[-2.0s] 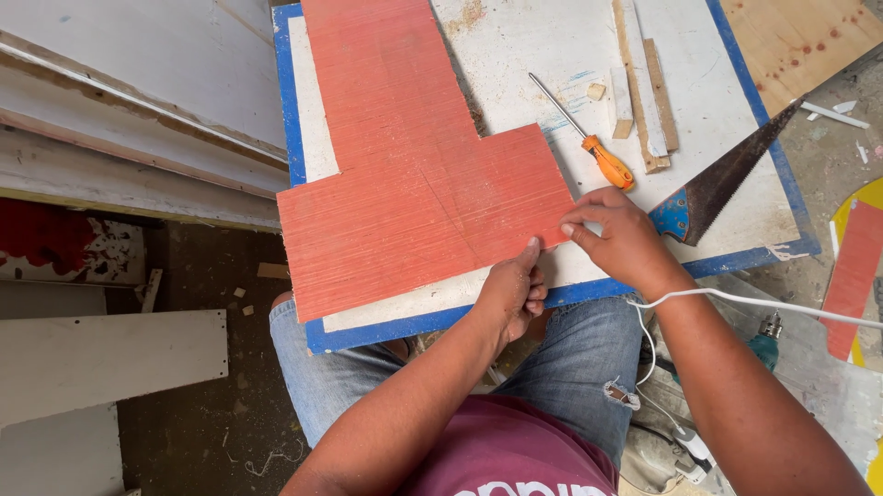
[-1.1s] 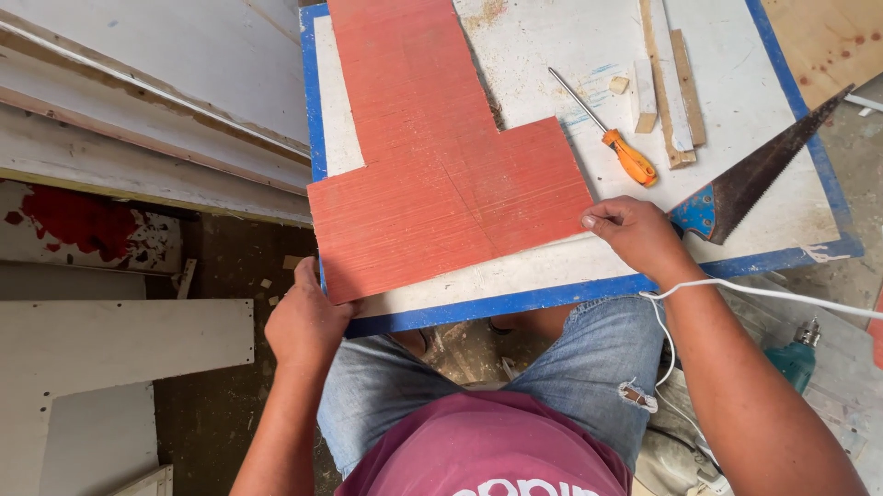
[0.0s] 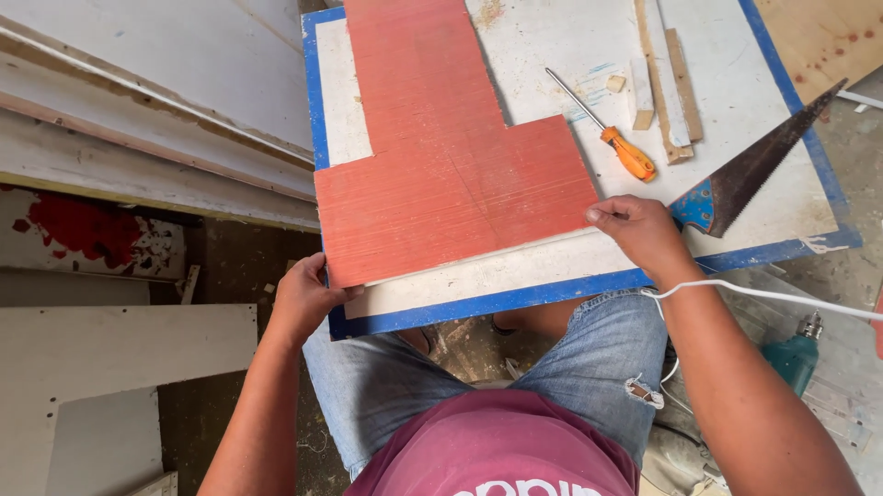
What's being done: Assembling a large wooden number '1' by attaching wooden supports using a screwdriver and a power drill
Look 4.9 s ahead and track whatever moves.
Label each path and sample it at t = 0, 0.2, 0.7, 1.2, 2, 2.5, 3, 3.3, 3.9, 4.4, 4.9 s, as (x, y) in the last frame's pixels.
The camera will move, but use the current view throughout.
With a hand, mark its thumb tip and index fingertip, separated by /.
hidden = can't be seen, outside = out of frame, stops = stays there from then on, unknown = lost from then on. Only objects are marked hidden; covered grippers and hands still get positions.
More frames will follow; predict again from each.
left hand: (364, 290)/(342, 261) (365, 302)/(346, 270) (366, 296)/(349, 276) (363, 294)/(349, 277) (354, 293)/(333, 276) (350, 295)/(331, 278) (346, 294)/(331, 278) (347, 295)/(332, 281) (342, 296)/(331, 277) (335, 270)/(333, 306) (336, 274)/(336, 299)
right hand: (591, 214)/(593, 209) (587, 214)/(589, 208) (585, 216)/(587, 211) (580, 214)/(583, 211) (588, 235)/(580, 210) (587, 224)/(579, 216) (584, 220)/(584, 214) (584, 221)/(586, 213) (587, 222)/(588, 213) (605, 213)/(607, 221) (611, 217)/(611, 222)

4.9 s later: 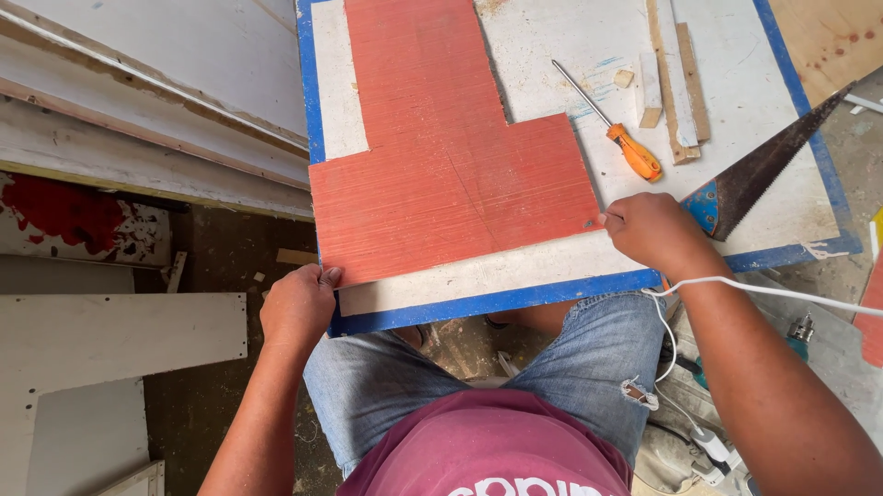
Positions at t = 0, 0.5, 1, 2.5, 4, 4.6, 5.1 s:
orange-handled screwdriver: (617, 132) (617, 132) (617, 132) (674, 157) (684, 170) (653, 182) (660, 175)
left hand: (333, 266)/(332, 292) (330, 267)/(332, 289) (331, 267)/(334, 289) (584, 230)/(587, 224) (587, 231)/(593, 221) stops
right hand: (617, 216)/(616, 220) (595, 219)/(593, 216) (588, 217)/(594, 221) (721, 174)/(737, 146) (764, 139)/(740, 117) (670, 183)/(657, 146) (665, 98)/(649, 119)

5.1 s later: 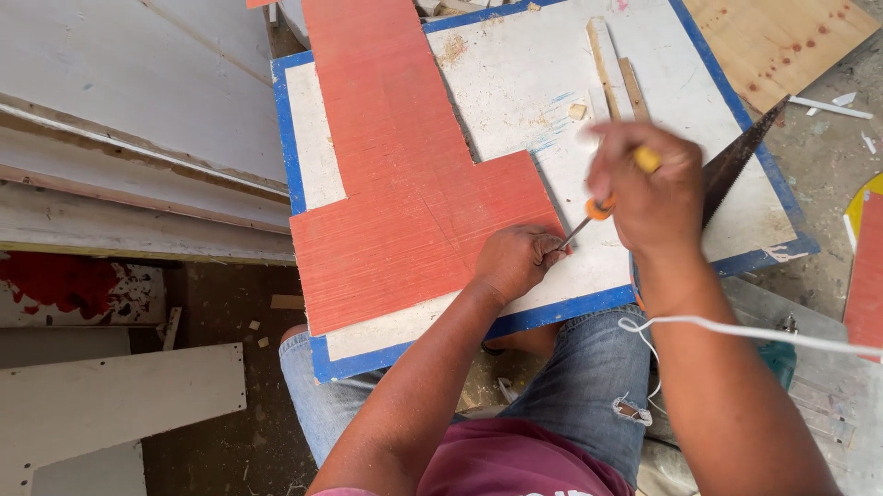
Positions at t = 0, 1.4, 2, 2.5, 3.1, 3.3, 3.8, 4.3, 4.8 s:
right hand: (597, 137)/(587, 156) (594, 215)/(594, 148) (594, 199)/(584, 136) (584, 197)/(587, 143) (622, 211)/(597, 157) (602, 199)/(616, 137) (647, 220)/(592, 160) (622, 212)/(600, 170) (591, 194)/(615, 155)

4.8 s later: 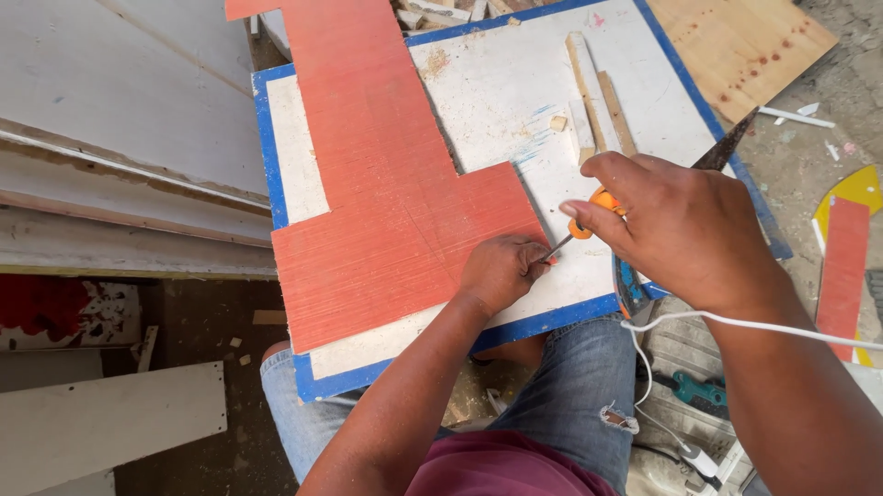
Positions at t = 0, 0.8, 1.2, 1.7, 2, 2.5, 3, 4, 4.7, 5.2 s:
orange-handled screwdriver: (582, 226) (582, 226) (581, 222) (578, 221) (581, 231) (584, 221) (582, 225) (582, 226) (583, 245) (591, 242)
right hand: (577, 206)/(599, 169) (604, 222)/(593, 175) (640, 211)/(593, 173) (602, 214)/(568, 165) (570, 203)/(608, 195) (578, 199)/(622, 171) (582, 195)/(624, 186) (602, 222)/(585, 151) (595, 272)/(621, 263) (588, 275)/(578, 264)

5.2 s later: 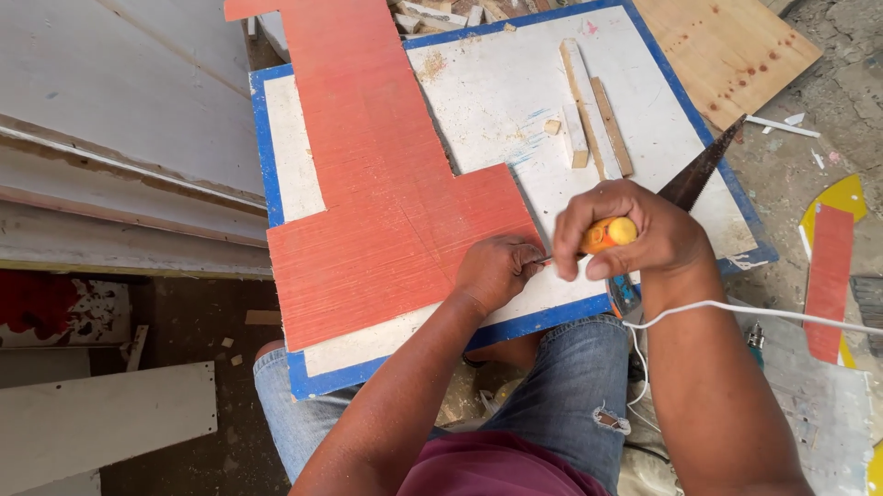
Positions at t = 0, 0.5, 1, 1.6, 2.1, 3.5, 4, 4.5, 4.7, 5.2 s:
orange-handled screwdriver: (588, 242) (591, 250) (576, 234) (574, 220) (573, 224) (580, 232) (581, 211) (578, 225) (571, 226) (569, 220)
right hand: (584, 275)/(575, 265) (591, 291)/(559, 264) (556, 257)/(530, 217) (567, 158)/(563, 130) (551, 185)/(547, 165) (545, 241)/(562, 255) (554, 181)/(553, 161) (567, 184)/(566, 153) (544, 200)/(555, 203) (538, 186)/(537, 166)

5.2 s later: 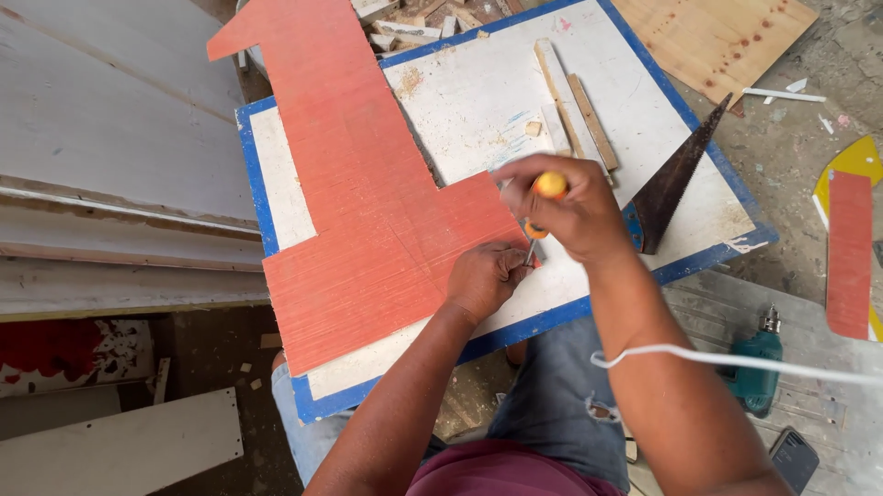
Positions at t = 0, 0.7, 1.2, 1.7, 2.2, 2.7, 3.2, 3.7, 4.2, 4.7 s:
blue-handled hand saw: (658, 200) (658, 200) (658, 200) (659, 205) (626, 178) (603, 163) stops
right hand: (504, 194)/(502, 174) (547, 249)/(518, 216) (505, 211)/(505, 201) (585, 271)/(628, 244) (643, 270)/(643, 239) (521, 248)/(484, 194) (524, 250)/(488, 228) (535, 244)/(522, 238) (526, 245)/(504, 233) (541, 248)/(507, 215)

